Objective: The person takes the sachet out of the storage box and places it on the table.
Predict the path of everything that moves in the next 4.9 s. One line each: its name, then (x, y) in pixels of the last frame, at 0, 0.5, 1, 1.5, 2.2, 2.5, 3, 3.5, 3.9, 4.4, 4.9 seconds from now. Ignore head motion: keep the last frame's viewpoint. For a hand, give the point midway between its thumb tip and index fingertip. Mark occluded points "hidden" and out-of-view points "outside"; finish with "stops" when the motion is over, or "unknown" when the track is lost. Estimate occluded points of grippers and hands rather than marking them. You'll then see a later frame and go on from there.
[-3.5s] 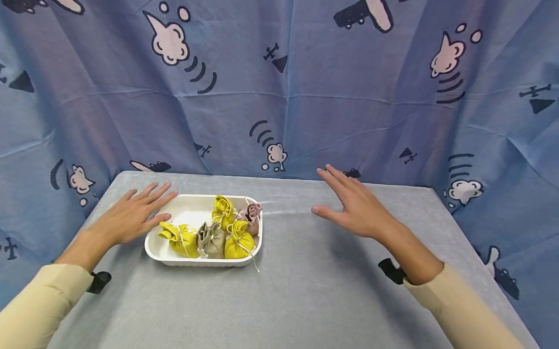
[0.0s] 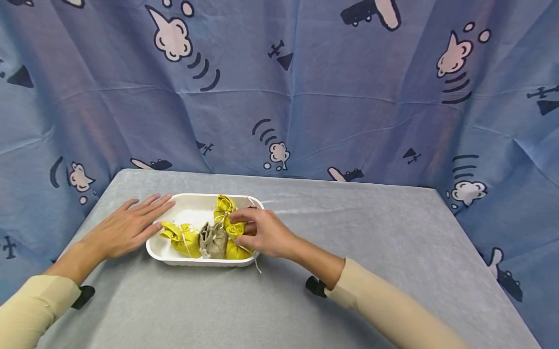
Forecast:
yellow drawstring sachet: (238, 243) (240, 240) (256, 232) (301, 214) (320, 211) (321, 217) stops
right hand: (241, 229) (245, 223) (258, 207) (299, 189) (324, 190) (325, 197) (326, 194) (307, 193) (281, 200) (262, 211) (258, 212)

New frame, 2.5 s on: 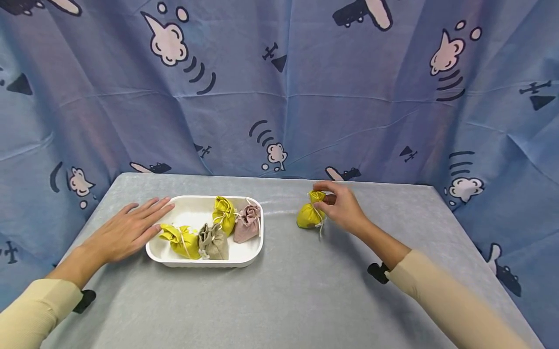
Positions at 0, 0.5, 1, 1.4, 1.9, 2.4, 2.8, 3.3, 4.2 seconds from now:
pink drawstring sachet: (247, 223) (247, 223) (247, 223) (247, 223) (247, 223) (247, 223) (246, 224) (245, 226) (258, 195)
right hand: (322, 196) (323, 193) (304, 192) (279, 200) (260, 211) (255, 213) (254, 214) (254, 213) (270, 178)

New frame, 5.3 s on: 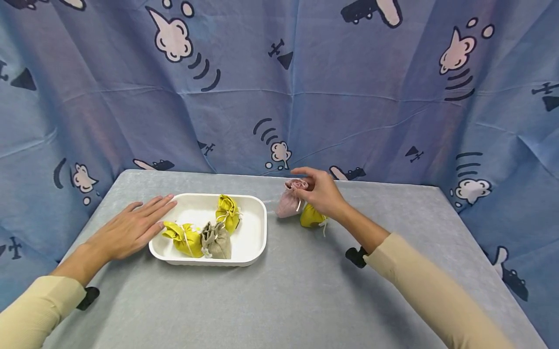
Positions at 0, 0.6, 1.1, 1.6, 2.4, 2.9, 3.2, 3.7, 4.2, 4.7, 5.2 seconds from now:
pink drawstring sachet: (291, 199) (288, 210) (281, 206) stops
yellow drawstring sachet: (228, 213) (228, 213) (228, 213) (228, 213) (228, 213) (228, 213) (226, 215) (230, 216) (235, 211) (246, 211) (274, 211)
right hand: (300, 183) (298, 188) (276, 188) (257, 193) (241, 203) (234, 204) (233, 204) (235, 201) (238, 193) (251, 192) (280, 191)

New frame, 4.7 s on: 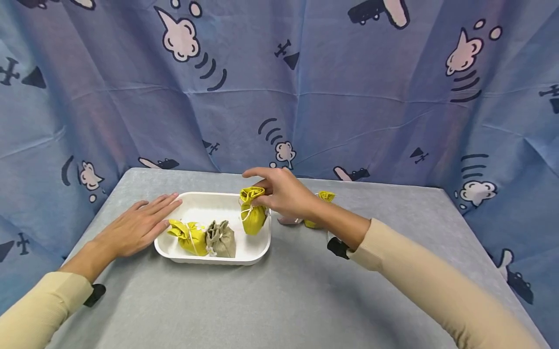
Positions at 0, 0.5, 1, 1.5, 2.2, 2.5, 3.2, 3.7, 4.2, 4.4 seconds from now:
yellow drawstring sachet: (253, 210) (282, 210) (297, 224) (300, 233) (291, 231) stops
right hand: (256, 192) (286, 191) (299, 204) (301, 215) (297, 220) (286, 217) (244, 219) (229, 226) (221, 231) (219, 233)

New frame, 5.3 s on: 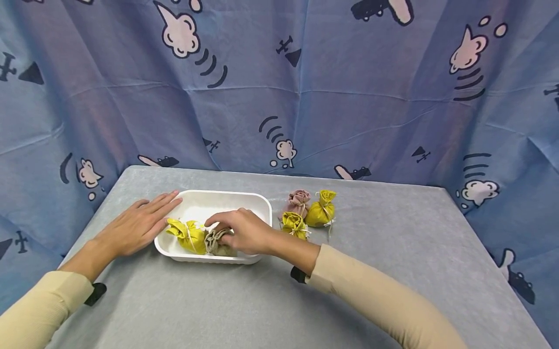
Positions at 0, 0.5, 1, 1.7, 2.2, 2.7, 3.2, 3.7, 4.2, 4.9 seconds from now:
grey-beige drawstring sachet: (220, 241) (222, 240) (228, 236) (256, 218) (293, 212) (320, 216) (333, 217) (335, 233) (331, 241) (322, 239)
right hand: (223, 233) (225, 229) (231, 221) (259, 199) (296, 191) (326, 196) (342, 198) (342, 213) (339, 222) (332, 221)

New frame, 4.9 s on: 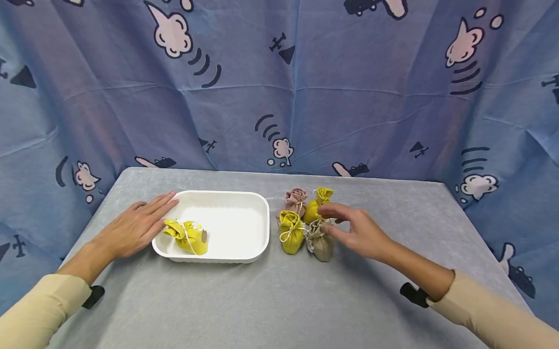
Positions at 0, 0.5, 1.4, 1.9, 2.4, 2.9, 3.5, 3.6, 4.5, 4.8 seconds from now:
right hand: (329, 218) (316, 208) (255, 210) (223, 217) (201, 225) (189, 230) (183, 232) (183, 232) (190, 231) (195, 225)

